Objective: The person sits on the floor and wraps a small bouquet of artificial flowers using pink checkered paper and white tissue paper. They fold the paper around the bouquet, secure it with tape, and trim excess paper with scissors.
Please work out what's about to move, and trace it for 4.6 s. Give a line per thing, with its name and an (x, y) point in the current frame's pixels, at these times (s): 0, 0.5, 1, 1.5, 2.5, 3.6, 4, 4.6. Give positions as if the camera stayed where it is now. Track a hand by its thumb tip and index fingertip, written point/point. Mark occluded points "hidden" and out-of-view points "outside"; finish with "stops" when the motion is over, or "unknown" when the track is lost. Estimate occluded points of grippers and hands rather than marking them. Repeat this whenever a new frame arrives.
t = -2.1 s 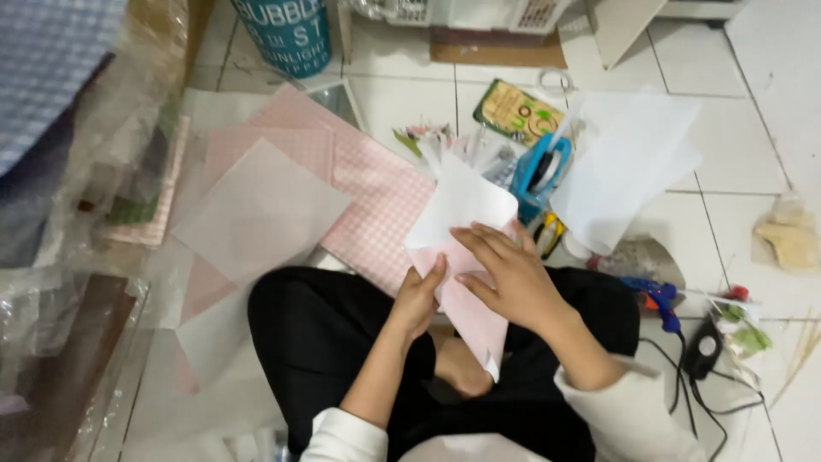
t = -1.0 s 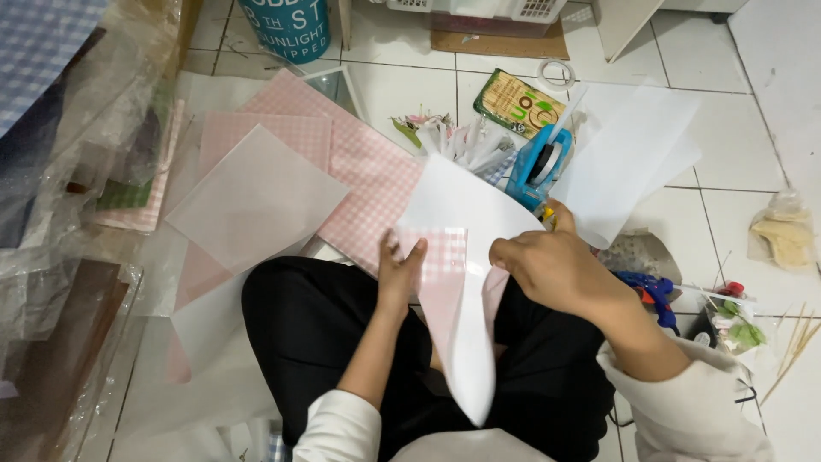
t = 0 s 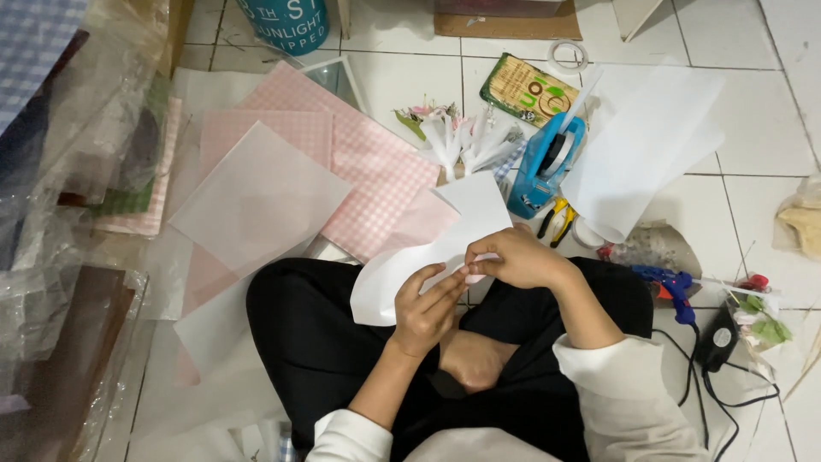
pink checkered wrapping sheet with white reverse: (430, 248) (452, 232) (445, 234) (441, 234) (501, 237) (537, 252) (497, 236) (461, 220)
left hand: (462, 284)/(470, 284) (436, 269)/(439, 249) (451, 286)/(445, 240) (460, 282)/(456, 253) (474, 267)/(480, 251) (545, 315)/(561, 298) (445, 237)/(425, 220) (442, 227)/(431, 214)
right hand: (469, 266)/(465, 269) (480, 243)/(475, 229) (462, 264)/(452, 242) (466, 267)/(465, 267) (600, 189)/(599, 189) (560, 273)/(559, 259) (549, 252)/(559, 218) (504, 196)/(525, 166)

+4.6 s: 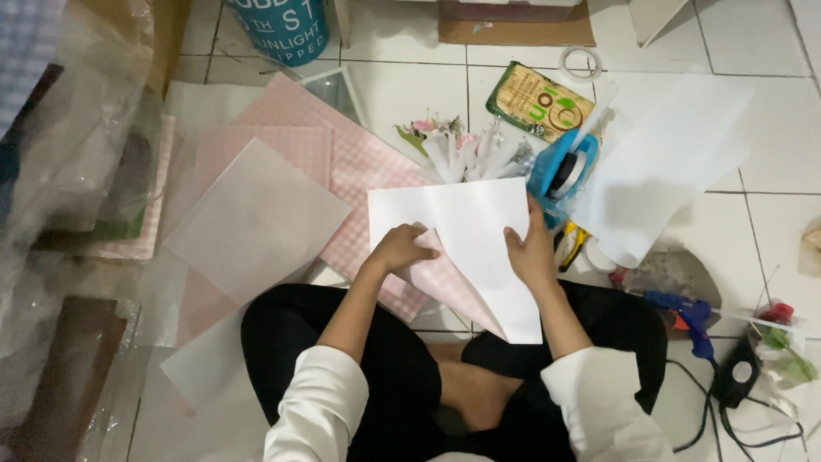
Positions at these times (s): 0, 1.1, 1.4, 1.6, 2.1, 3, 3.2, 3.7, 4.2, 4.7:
pink checkered wrapping sheet with white reverse: (462, 250) (439, 238) (434, 241) (446, 236) (440, 238) (445, 237) (442, 238) (443, 241) (446, 235) (430, 260)
left hand: (442, 257)/(431, 240) (437, 259)/(441, 248) (436, 260)/(434, 249) (429, 256)/(424, 250) (431, 256)/(427, 251) (443, 252)/(441, 255) (442, 242)/(433, 256) (430, 237)/(430, 244) (438, 235)/(440, 241) (428, 243)/(419, 247)
right hand: (507, 228)/(530, 196) (463, 250)/(440, 232) (466, 242)/(449, 218) (467, 239)/(456, 231) (453, 260)/(451, 221) (456, 253)/(451, 247) (458, 249)/(454, 239) (475, 286)/(465, 289) (566, 218)/(588, 214) (467, 284)/(468, 290)

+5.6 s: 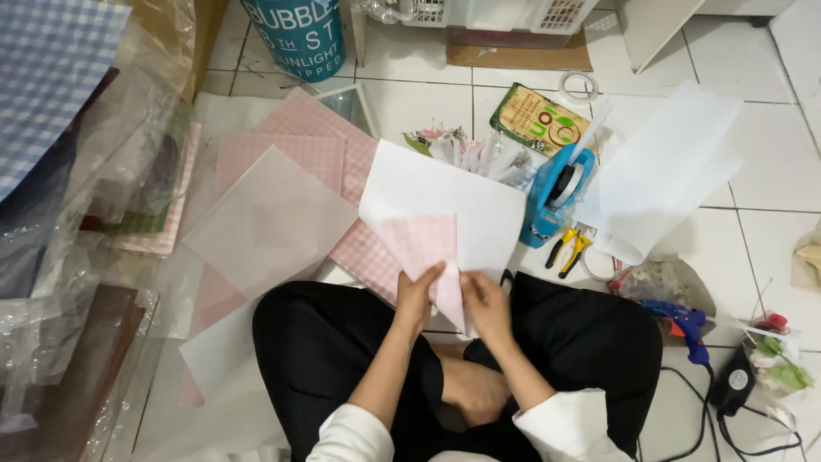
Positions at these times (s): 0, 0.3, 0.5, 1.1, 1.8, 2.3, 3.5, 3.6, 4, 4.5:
pink checkered wrapping sheet with white reverse: (439, 228) (445, 238) (441, 247) (449, 255) (426, 216) (461, 226) (466, 250) stops
left hand: (445, 256)/(426, 253) (432, 247)/(423, 248) (430, 251)/(419, 257) (440, 258)/(426, 262) (443, 246)/(436, 249) (456, 258)/(451, 264) unknown
right hand: (463, 275)/(457, 275) (489, 251)/(493, 262) (489, 269)/(498, 273) (498, 261)/(503, 253) (454, 275)/(451, 254) (460, 248)/(465, 254) (456, 265)/(465, 269) stops

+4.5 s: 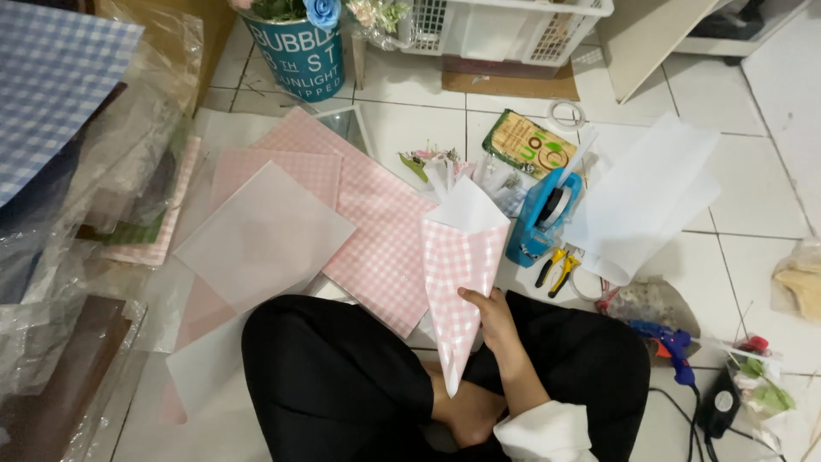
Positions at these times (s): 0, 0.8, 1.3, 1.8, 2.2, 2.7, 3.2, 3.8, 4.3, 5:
pink checkered wrapping sheet with white reverse: (463, 266) (457, 243) (446, 238) (449, 236) (451, 239) (451, 243) (442, 241) (449, 240) (452, 243) (458, 224)
left hand: (329, 401)/(335, 384) (437, 251)/(441, 253) (442, 254)/(437, 250) (435, 255)/(440, 258) (433, 252)/(441, 264) (433, 256)/(442, 259) (436, 247)/(432, 245) (440, 252)/(440, 250) (447, 252)/(444, 253) (440, 256)/(436, 259)
right hand: (451, 284)/(456, 284) (452, 264)/(456, 265) (441, 266)/(450, 268) (450, 274)/(455, 273) (449, 279)/(455, 274) (449, 276)/(457, 273) (440, 278)/(447, 274) (448, 260)/(451, 254) (548, 234)/(554, 238) (528, 237)/(521, 235)

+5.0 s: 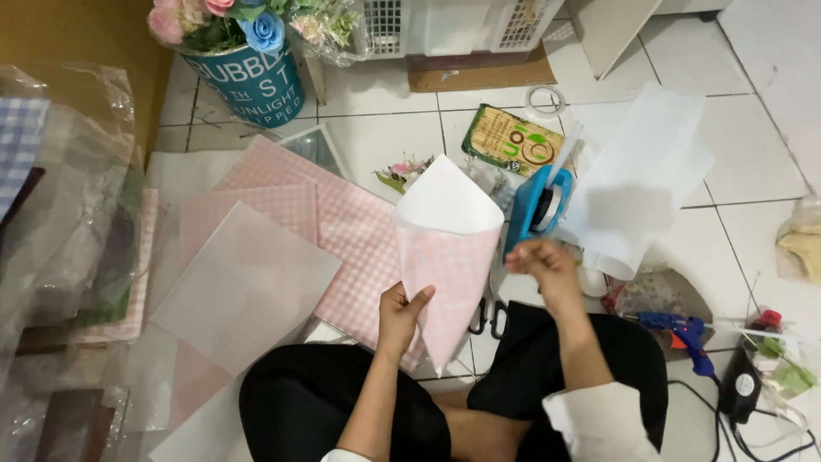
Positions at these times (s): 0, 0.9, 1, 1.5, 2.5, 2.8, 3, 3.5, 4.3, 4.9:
pink checkered wrapping sheet with white reverse: (446, 252) (469, 266) (469, 266) (462, 254) (444, 267) (435, 271) (435, 276) (439, 277) (440, 277) (437, 264)
left hand: (433, 290)/(429, 293) (439, 305)/(442, 316) (442, 305)/(445, 310) (438, 298)/(443, 296) (429, 293)/(429, 296) (429, 286)/(426, 289) (431, 289)/(427, 290) (434, 289)/(429, 292) (433, 287)/(433, 292) (428, 283)/(427, 290)
right hand: (522, 255)/(514, 254) (497, 285)/(485, 269) (497, 284)/(492, 270) (475, 271)/(477, 253) (462, 235)/(463, 221) (541, 232)/(548, 236) (538, 235)/(546, 238) (514, 266)/(511, 264) (442, 284)/(435, 260) (425, 276)/(438, 245)

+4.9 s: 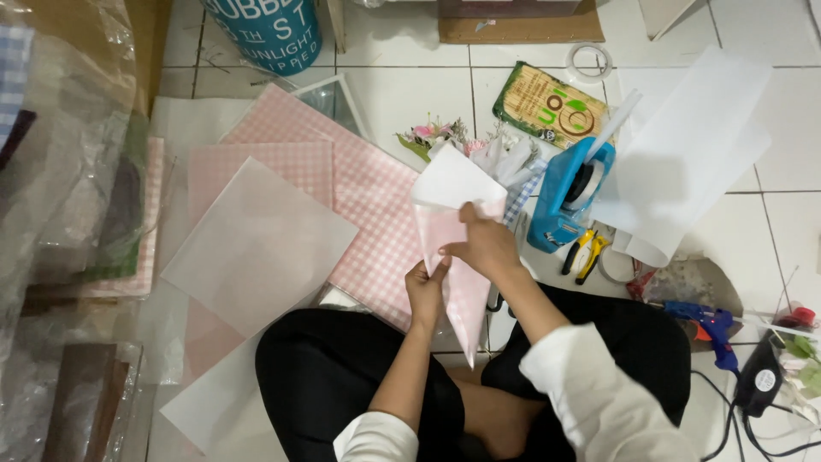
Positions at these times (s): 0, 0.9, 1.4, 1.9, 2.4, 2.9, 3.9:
pink checkered wrapping sheet with white reverse: (459, 239) (475, 245) (385, 215) (393, 223) (394, 215) (379, 179) (393, 182)
artificial flower bouquet with cardboard base: (475, 149) (475, 149) (465, 195) (460, 193) (466, 216) (436, 242) (447, 244)
left hand: (449, 258)/(447, 265) (459, 288)/(439, 259) (388, 240)/(371, 227) (388, 242)/(372, 229) (412, 249)/(367, 238) (420, 255)/(399, 249) (465, 270)/(455, 258)
right hand: (446, 251)/(462, 218) (478, 274)/(477, 278) (461, 245)/(496, 233) (444, 240)/(479, 232) (479, 277)/(495, 260) (456, 294)/(475, 274) (466, 296)/(482, 277)

